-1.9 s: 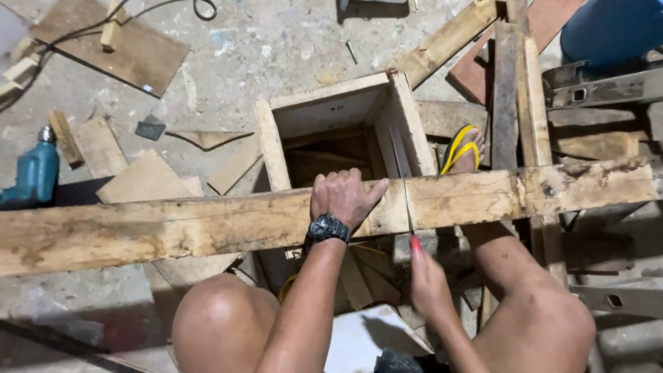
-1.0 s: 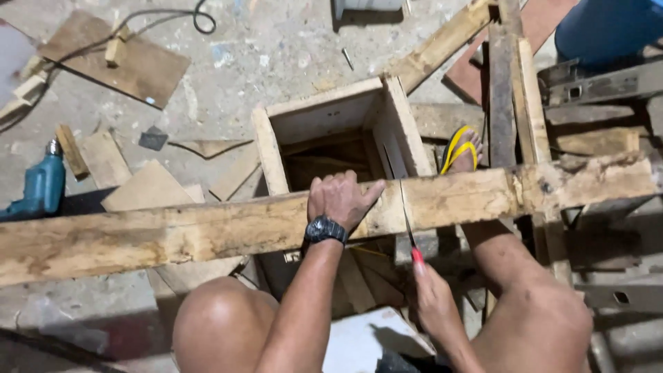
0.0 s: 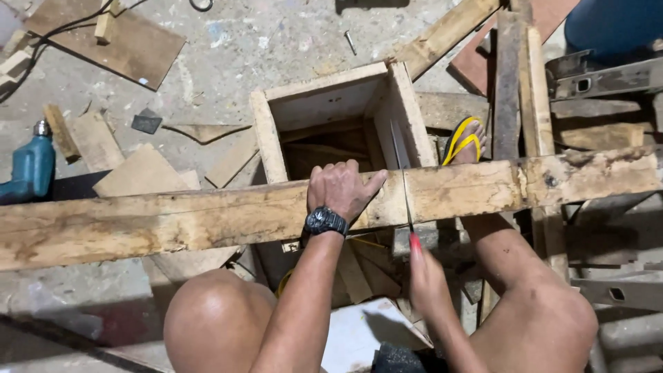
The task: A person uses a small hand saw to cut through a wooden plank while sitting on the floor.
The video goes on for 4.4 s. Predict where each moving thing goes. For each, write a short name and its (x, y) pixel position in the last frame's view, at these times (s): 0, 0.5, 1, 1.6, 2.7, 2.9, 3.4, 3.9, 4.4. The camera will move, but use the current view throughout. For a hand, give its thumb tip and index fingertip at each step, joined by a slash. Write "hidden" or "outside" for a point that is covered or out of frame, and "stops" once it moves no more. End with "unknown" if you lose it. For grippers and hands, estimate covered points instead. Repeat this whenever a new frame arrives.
small hand saw with red handle: (411, 227) (429, 280) (424, 264) (417, 250) (409, 219) (408, 218) (431, 287) (418, 254) (411, 223)
right hand: (418, 263)/(411, 267) (432, 310)/(421, 305) (431, 305)/(423, 300) (423, 283)/(412, 288) (415, 241)/(411, 264) (413, 234)/(406, 257) (440, 320)/(429, 315) (426, 286)/(414, 297) (417, 260)/(406, 268)

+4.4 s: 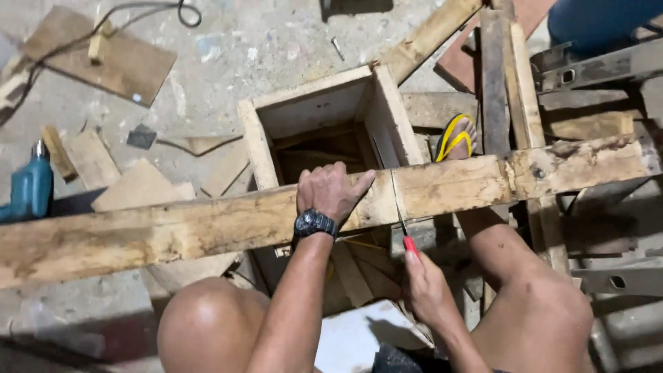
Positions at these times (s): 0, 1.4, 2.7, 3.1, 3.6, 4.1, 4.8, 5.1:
small hand saw with red handle: (404, 229) (417, 259) (420, 270) (402, 215) (400, 211) (413, 253) (401, 215) (400, 215)
left hand: (372, 175)/(339, 188) (374, 174)/(342, 188) (373, 176)/(340, 191) (372, 176)/(339, 189) (378, 175)/(342, 184) (372, 173)/(339, 188) (390, 230)/(374, 172) (387, 223)/(374, 170)
right hand: (411, 266)/(401, 274) (427, 298)/(419, 294) (435, 308)/(423, 310) (408, 242)/(405, 263) (409, 234)/(403, 247) (423, 280)/(414, 270) (403, 229)/(402, 253) (412, 246)/(402, 255)

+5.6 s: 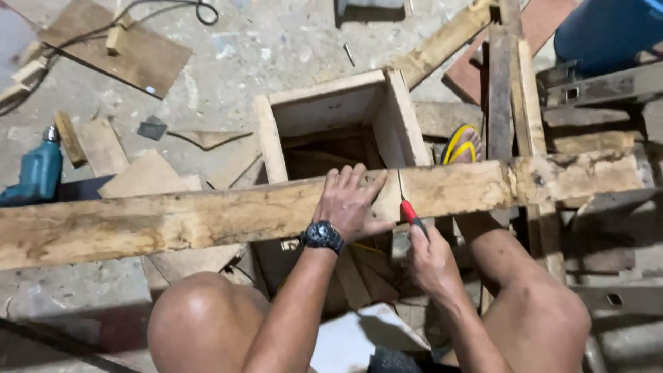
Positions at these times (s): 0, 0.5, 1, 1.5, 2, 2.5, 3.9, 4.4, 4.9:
small hand saw with red handle: (404, 202) (407, 212) (435, 285) (426, 267) (408, 216) (406, 218) (408, 211) stops
left hand: (393, 224)/(383, 171) (393, 223)/(383, 170) (395, 223)/(383, 168) (395, 220)/(384, 166) (393, 220)/(383, 166) (392, 219)/(382, 165) stops
right hand: (418, 235)/(411, 249) (416, 247)/(409, 252) (449, 329)/(444, 322) (437, 315)/(431, 315) (415, 254)/(407, 265) (411, 248)/(406, 258) (415, 248)/(405, 257) (414, 249)/(406, 261) (410, 248)/(405, 256)

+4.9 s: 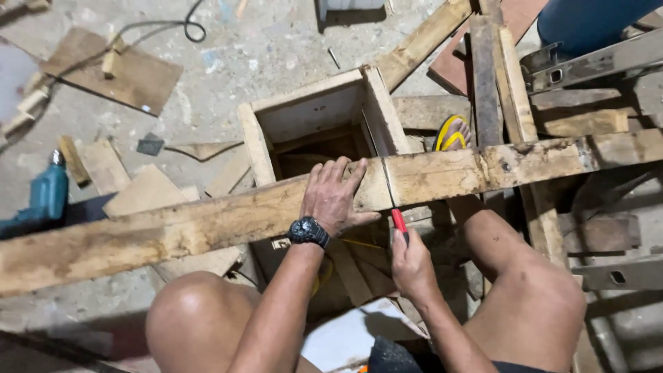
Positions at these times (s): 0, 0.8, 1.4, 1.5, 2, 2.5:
small hand saw with red handle: (395, 207) (395, 210) (395, 208) (407, 237) (395, 204) (396, 209)
right hand: (400, 243)/(397, 252) (404, 247)/(399, 260) (402, 243)/(395, 251) (412, 274)/(405, 282) (401, 233)/(396, 243) (401, 244)/(398, 255)

